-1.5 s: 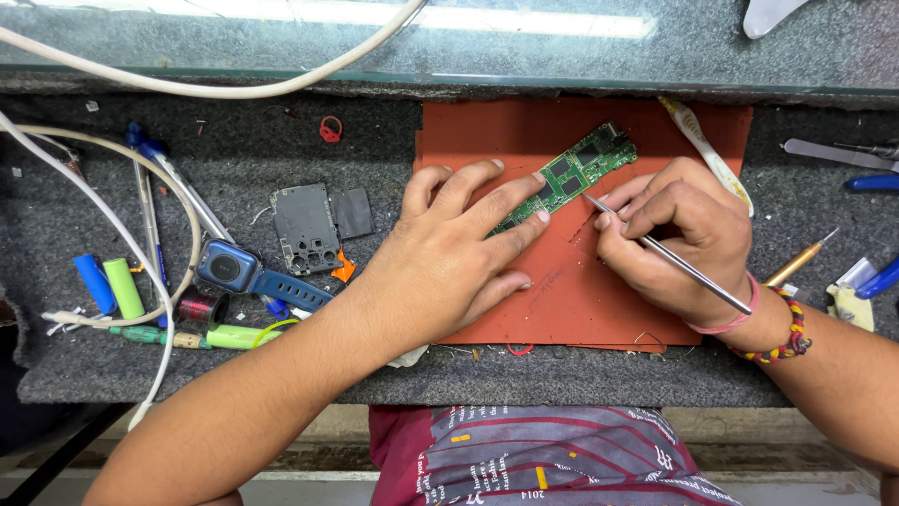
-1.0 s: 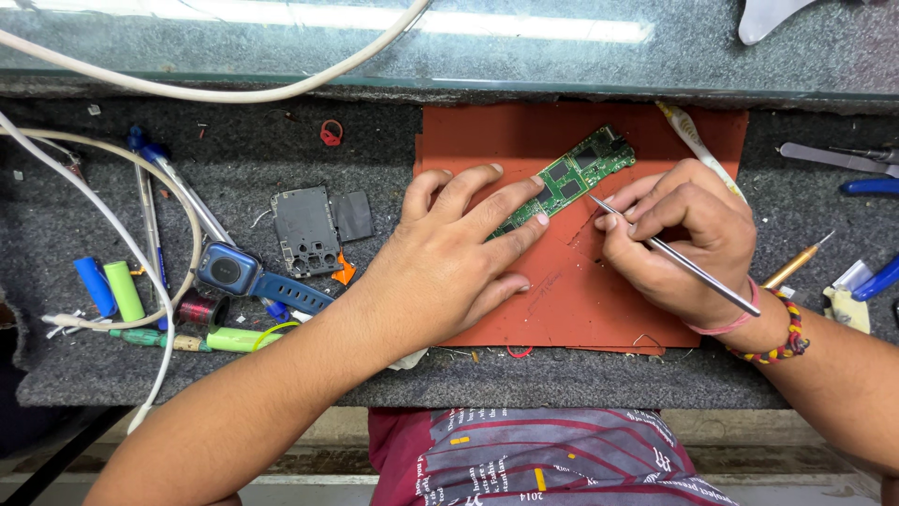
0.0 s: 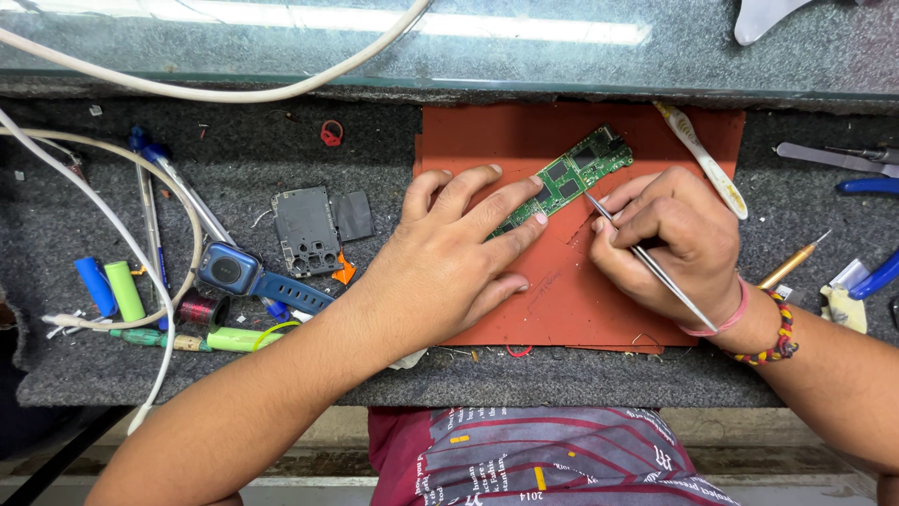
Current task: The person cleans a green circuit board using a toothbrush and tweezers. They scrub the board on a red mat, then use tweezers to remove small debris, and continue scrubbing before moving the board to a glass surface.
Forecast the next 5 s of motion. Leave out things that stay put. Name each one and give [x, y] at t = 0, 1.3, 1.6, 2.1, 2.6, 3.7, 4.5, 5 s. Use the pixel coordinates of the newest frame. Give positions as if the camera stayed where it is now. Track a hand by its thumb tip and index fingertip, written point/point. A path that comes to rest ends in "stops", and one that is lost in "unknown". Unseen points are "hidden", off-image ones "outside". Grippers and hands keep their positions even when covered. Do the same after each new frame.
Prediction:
green circuit board: [549, 188] [533, 207] [535, 207] [525, 220] [515, 221] stops
pointed steel tweezers: [650, 263] [647, 257] [647, 256] [687, 259] [674, 259] stops
left hand: [516, 292]/[538, 225] [518, 289]/[516, 246] [518, 289]/[516, 246] [519, 288]/[509, 256] [534, 274]/[543, 222] [521, 260]/[540, 224] stops
right hand: [595, 220]/[629, 240] [588, 231]/[619, 241] [586, 227]/[618, 239] [618, 218]/[651, 235] [604, 216]/[641, 237] stops

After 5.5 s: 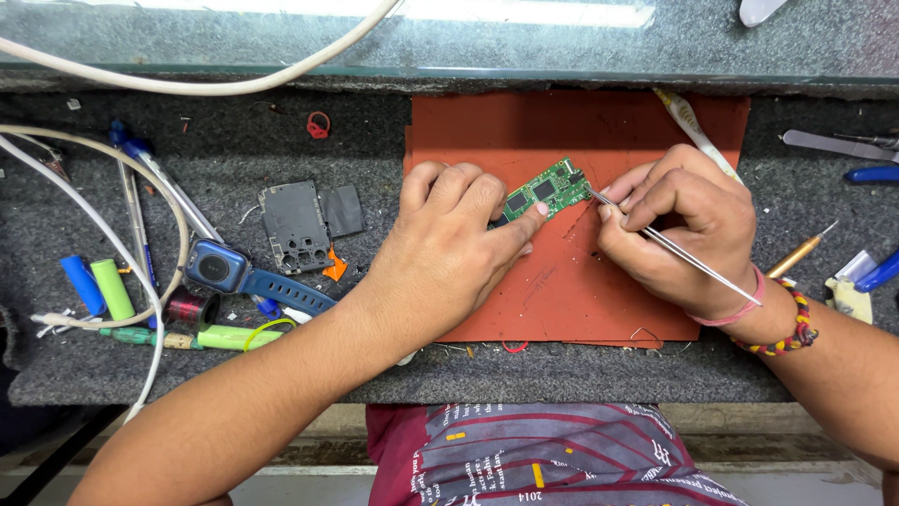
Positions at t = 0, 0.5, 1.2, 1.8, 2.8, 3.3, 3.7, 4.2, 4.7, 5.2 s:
right hand: [601, 206]/[639, 228] [600, 201]/[637, 219] [611, 201]/[645, 201] [600, 207]/[643, 227] [598, 209]/[636, 229] [599, 207]/[639, 229] [599, 207]/[642, 231] [603, 200]/[640, 226] [595, 223]/[632, 238] [602, 224]/[631, 229]

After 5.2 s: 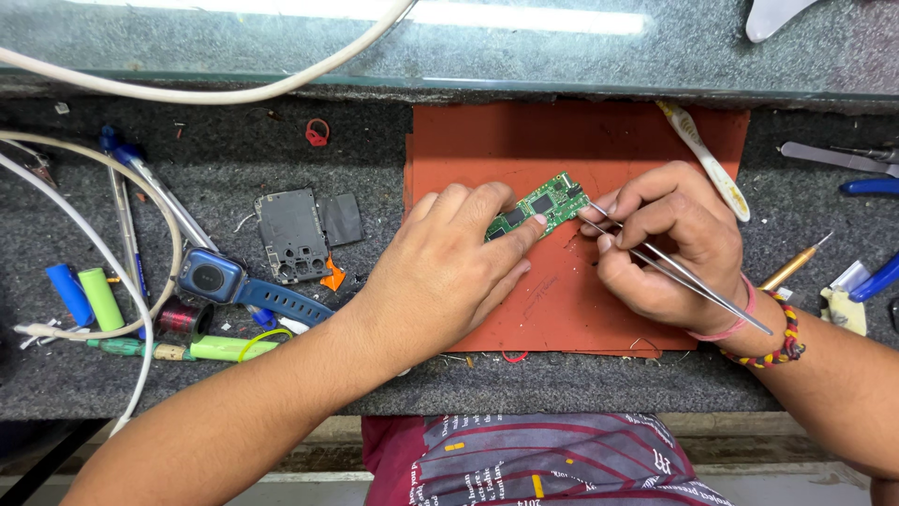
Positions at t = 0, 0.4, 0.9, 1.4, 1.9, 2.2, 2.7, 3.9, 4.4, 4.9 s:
green circuit board: [508, 224] [510, 223] [510, 223] [529, 239] [511, 231] [513, 230] [513, 225] [503, 224] [506, 231] [507, 230]
pointed steel tweezers: [677, 270] [665, 278] [661, 277] [712, 272] [655, 274] [717, 260] [618, 301] stops
white and yellow toothbrush: [705, 157] [705, 157] [705, 157] [705, 157] [705, 157] [705, 157] [728, 161] [614, 216] [635, 243] [680, 195]
left hand: [519, 274]/[537, 222] [520, 274]/[540, 222] [520, 273]/[539, 222] [507, 271]/[520, 235] [512, 271]/[514, 227] [510, 282]/[514, 227] [512, 272]/[522, 222] [500, 269]/[507, 221] [503, 269]/[510, 229] [504, 267]/[506, 229]
right hand: [599, 235]/[627, 240] [584, 246]/[618, 257] [581, 251]/[614, 263] [632, 237]/[677, 232] [585, 247]/[617, 256] [607, 259]/[654, 264] [697, 185]/[735, 148] [638, 279]/[600, 202] [641, 287]/[594, 210] [653, 244]/[637, 170]

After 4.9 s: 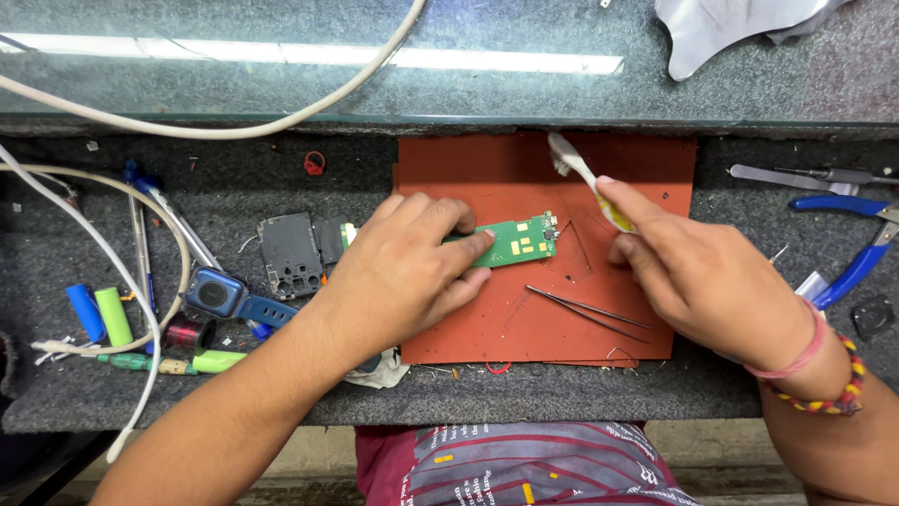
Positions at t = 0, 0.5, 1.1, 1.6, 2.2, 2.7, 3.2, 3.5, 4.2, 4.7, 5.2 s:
green circuit board: [483, 246] [474, 222] [489, 239] [528, 235] [509, 242] [514, 232] stops
pointed steel tweezers: [590, 311] [590, 311] [624, 263] [665, 252] [705, 242] stops
white and yellow toothbrush: [605, 202] [571, 265] [638, 223] [623, 225] [682, 362] [671, 297] [587, 244] [574, 250] [605, 253] [622, 284] [650, 446]
left hand: [481, 279]/[482, 245] [444, 250]/[464, 211] [482, 279]/[488, 219] [515, 268]/[521, 216] [480, 286]/[497, 225] [488, 283]/[507, 212] [481, 280]/[505, 193] [482, 279]/[505, 200] [483, 275]/[508, 202] [486, 273]/[504, 209] [481, 264]/[511, 206]
right hand: [618, 255]/[597, 188] [594, 316]/[598, 254] [645, 271]/[653, 220] [632, 258]/[637, 224] [671, 361]/[677, 329] [678, 323]/[679, 282] [621, 272]/[572, 236] [613, 275]/[567, 244] [625, 277]/[580, 241] [633, 322]/[620, 275] [611, 418]/[637, 390]

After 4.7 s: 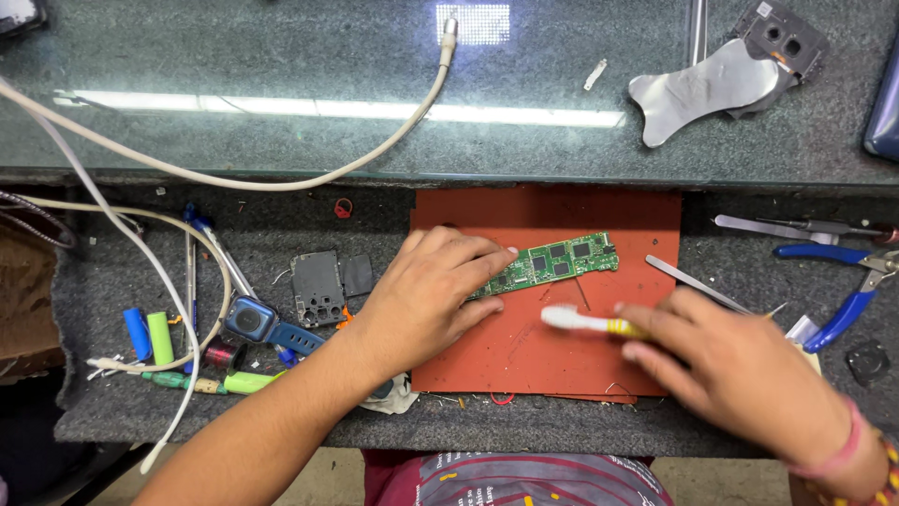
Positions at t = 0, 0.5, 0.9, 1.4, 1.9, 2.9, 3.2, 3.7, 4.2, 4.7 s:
green circuit board: [523, 268] [520, 272] [560, 224] [605, 114] [627, 97] [611, 64] [604, 102] [556, 194] [549, 172] [544, 155]
white and yellow toothbrush: [620, 326] [655, 490] [659, 488] [702, 305] [725, 326] [708, 302] [760, 295] [673, 240] [741, 149] [635, 189]
fish-shaped metal pry tool: [701, 89] [701, 89] [701, 89] [701, 89] [701, 89] [701, 89] [701, 89] [739, 139] [757, 106] [790, 84]
grey felt-lined drawer: [445, 319] [445, 319] [454, 327] [469, 267] [481, 270] [470, 268] [442, 296] stops
thick cream cable: [277, 186] [277, 186] [277, 186] [277, 186] [277, 186] [277, 186] [240, 195] [115, 310] [73, 303] [73, 303]
left hand: [493, 313]/[509, 256] [489, 304]/[515, 253] [507, 261]/[542, 212] [559, 164]/[584, 91] [582, 150]/[598, 75] [568, 124]/[585, 46] [569, 155]/[568, 65] [532, 201]/[542, 124] [472, 231]/[533, 94] [481, 190]/[521, 116]
right hand: [632, 363]/[619, 318] [618, 461]/[641, 433] [618, 449]/[659, 418] [664, 327]/[698, 289] [671, 333]/[744, 299] [672, 306]/[707, 267] [720, 241]/[744, 212] [657, 214]/[659, 166] [733, 136]/[729, 76] [646, 183]/[630, 139]

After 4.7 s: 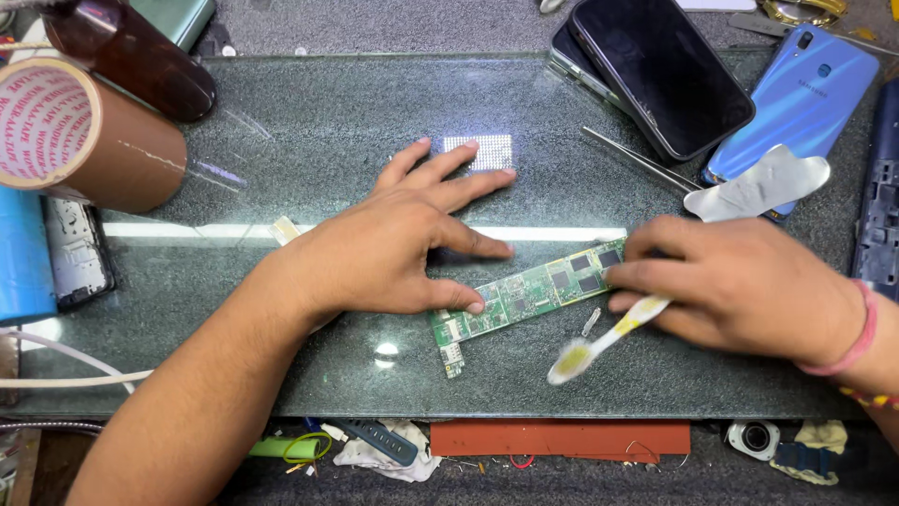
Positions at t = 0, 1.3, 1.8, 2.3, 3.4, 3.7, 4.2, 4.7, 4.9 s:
green circuit board: [531, 291] [512, 330] [511, 319] [510, 330] [512, 333] [512, 333] [516, 329] stops
white and yellow toothbrush: [628, 320] [575, 349] [564, 344] [568, 339] [593, 332] [589, 324] [564, 337] [597, 328] [563, 333]
left hand: [474, 321]/[504, 257] [460, 384]/[511, 279] [458, 377]/[513, 241] [449, 380]/[504, 229] [453, 378]/[500, 235] [453, 381]/[500, 236] [456, 378]/[505, 242] stops
right hand: [637, 315]/[608, 274] [634, 382]/[565, 344] [624, 374]/[552, 329] [624, 363]/[553, 326] [624, 367]/[557, 337] [616, 366]/[549, 336] [613, 371]/[554, 333] [627, 365]/[565, 333] [624, 361]/[555, 326]

